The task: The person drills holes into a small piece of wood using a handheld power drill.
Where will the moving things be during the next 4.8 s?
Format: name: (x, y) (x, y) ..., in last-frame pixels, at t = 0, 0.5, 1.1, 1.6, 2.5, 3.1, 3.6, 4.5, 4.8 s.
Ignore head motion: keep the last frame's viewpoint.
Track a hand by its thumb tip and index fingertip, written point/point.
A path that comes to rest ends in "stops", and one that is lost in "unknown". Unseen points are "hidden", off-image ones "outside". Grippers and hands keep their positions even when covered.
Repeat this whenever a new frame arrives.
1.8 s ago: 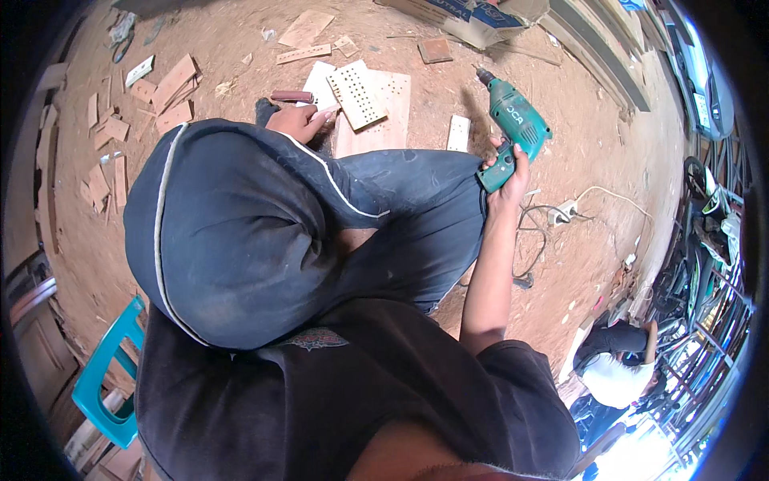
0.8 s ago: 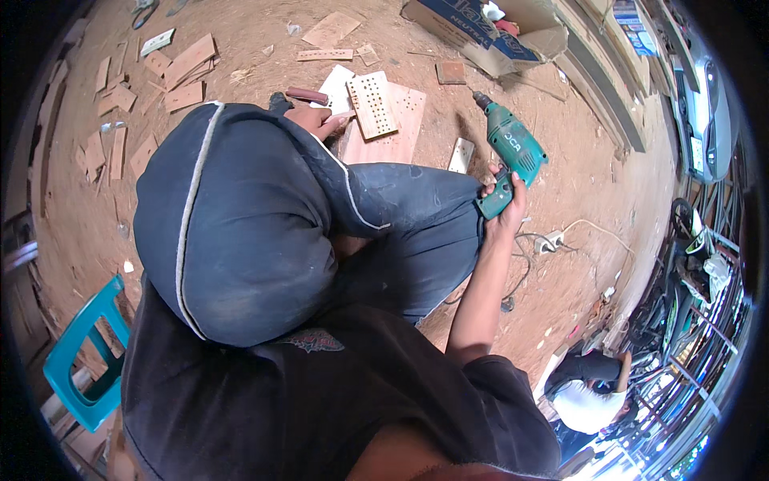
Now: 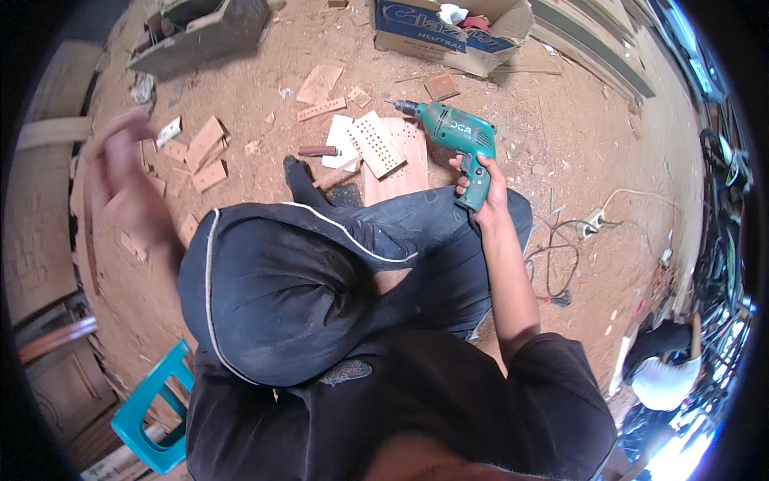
drilled wooden block with stick handle: (376, 144) (376, 144) (376, 144) (376, 144) (376, 144) (376, 144) (377, 146) (372, 145) (368, 131)
left hand: (133, 152)/(139, 121) (42, 182)/(64, 109) unknown

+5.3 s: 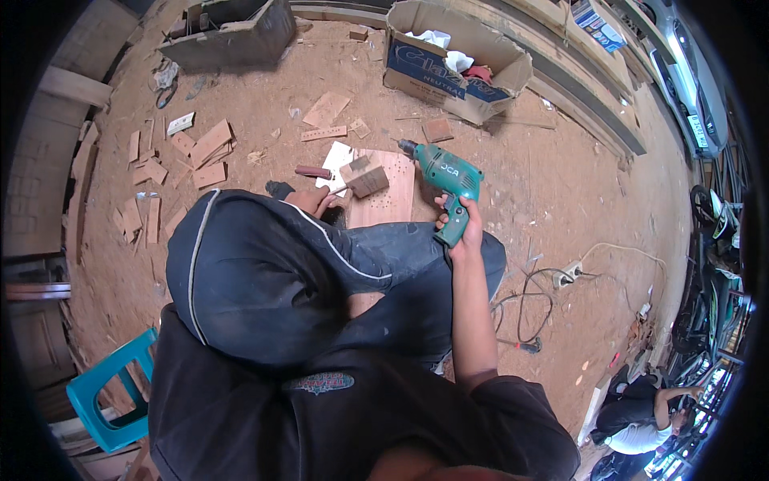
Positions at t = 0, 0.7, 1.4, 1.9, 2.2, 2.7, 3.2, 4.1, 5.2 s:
green power drill: (449, 174) (460, 178) (440, 206) (447, 202) (454, 211) (488, 217) (487, 220) (455, 196) (448, 192)
drilled wooden block with stick handle: (364, 177) (375, 182) (383, 187) (386, 187) (381, 187) (393, 200) stops
left hand: (332, 199)/(323, 198) (343, 197)/(336, 198) (351, 194)/(341, 202) (357, 195)/(347, 211) (349, 198)/(342, 204) (348, 202)/(340, 202) (348, 203)/(341, 204) (340, 213)/(342, 207) (344, 218)/(343, 206)
right hand: (463, 198)/(447, 194) (476, 201)/(457, 197) (454, 244)/(448, 237) (461, 240)/(451, 233) (470, 258)/(457, 244) (503, 275)/(493, 253) (505, 276)/(497, 253) (482, 253)/(471, 234) (483, 244)/(475, 229)

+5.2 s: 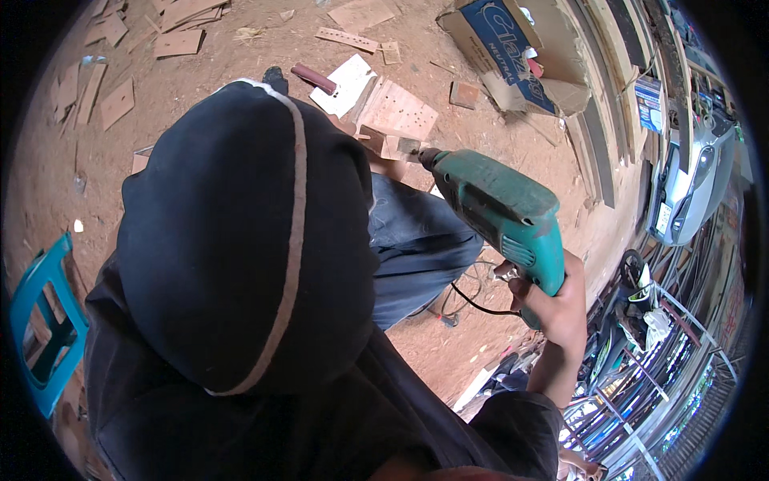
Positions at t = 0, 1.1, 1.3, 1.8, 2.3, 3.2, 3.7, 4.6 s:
green power drill: (502, 210) (499, 208) (504, 200) (506, 194) (503, 198) (497, 202) (495, 200) (491, 200)
left hand: (337, 151)/(338, 135) (342, 156)/(344, 137) (341, 157)/(342, 136) (340, 167)/(342, 140) stops
right hand: (516, 284)/(510, 262) (514, 282)/(509, 258) (524, 274)/(517, 255) (531, 262)/(526, 245) (524, 268)/(523, 252) (516, 277)/(516, 262) (514, 277)/(516, 263) (511, 273)/(513, 260)

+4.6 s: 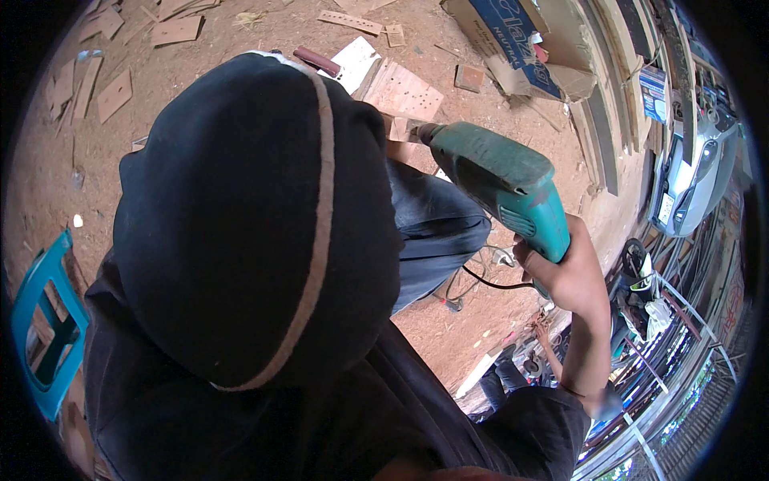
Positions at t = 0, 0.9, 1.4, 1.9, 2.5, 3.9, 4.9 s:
green power drill: (500, 180) (492, 179) (489, 177) (487, 180) (498, 187) (491, 156) (483, 152)
drilled wooden block with stick handle: (402, 129) (402, 129) (402, 129) (402, 129) (396, 125) (380, 47) (371, 39)
left hand: (346, 145)/(346, 121) (347, 143)/(345, 122) (347, 141)/(348, 121) (367, 124)/(343, 122) (369, 120)/(344, 119) (352, 61)/(331, 85) (335, 61)/(321, 83)
right hand: (521, 255)/(523, 241) (513, 252)/(517, 240) (512, 250)/(516, 234) (512, 254)/(511, 236) (526, 271)/(527, 246) (497, 198)/(478, 179) (485, 193)/(467, 171)

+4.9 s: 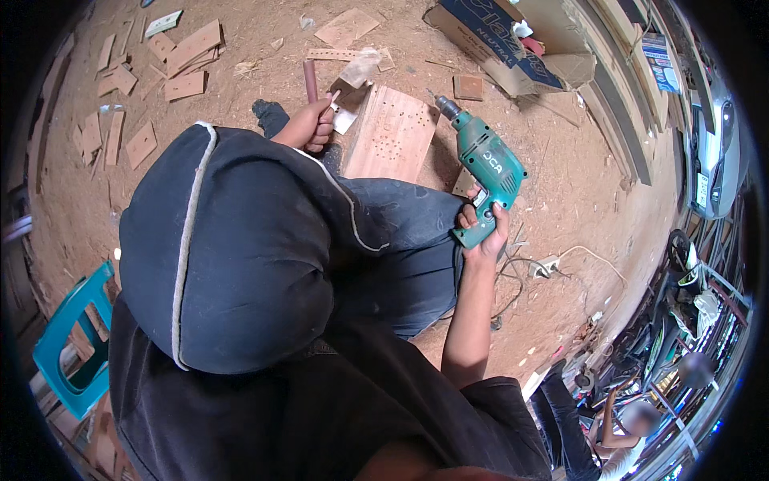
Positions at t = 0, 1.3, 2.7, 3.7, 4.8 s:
drilled wooden block with stick handle: (359, 69) (379, 110) (390, 135) (392, 135) (391, 127)
left hand: (330, 96)/(321, 119) (346, 128)/(333, 130) (356, 141)/(336, 138) (385, 155)/(403, 115) (381, 143)/(387, 114)
right hand: (498, 203)/(478, 183) (495, 199)/(478, 181) (492, 198)/(474, 180) (499, 195)/(476, 179) (493, 188)/(472, 174)

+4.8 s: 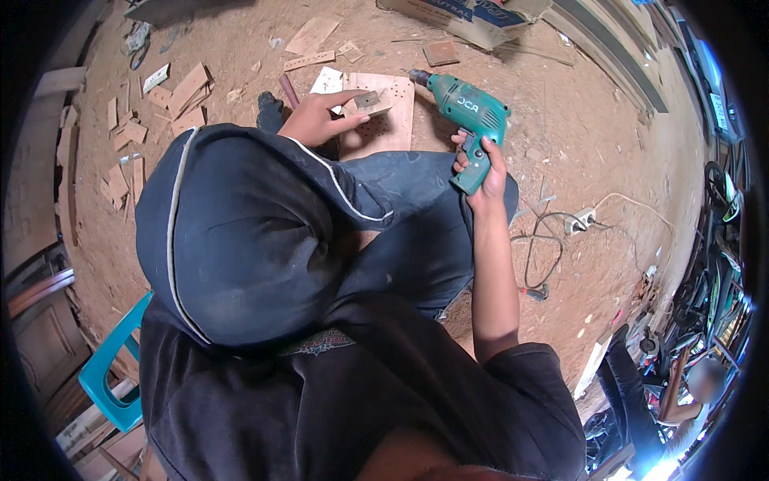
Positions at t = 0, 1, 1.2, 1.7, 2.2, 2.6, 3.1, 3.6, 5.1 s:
drilled wooden block with stick handle: (368, 105) (369, 103) (369, 103) (366, 101) (362, 99) (349, 88) (344, 83) (359, 87) (358, 99)
left hand: (361, 121)/(361, 95) (356, 116)/(369, 96) (357, 115)/(369, 94) (357, 114)/(368, 92) (350, 110)/(343, 75) (334, 92)/(321, 73) (317, 76)/(317, 75) (347, 99)/(336, 65) (353, 118)/(349, 90)

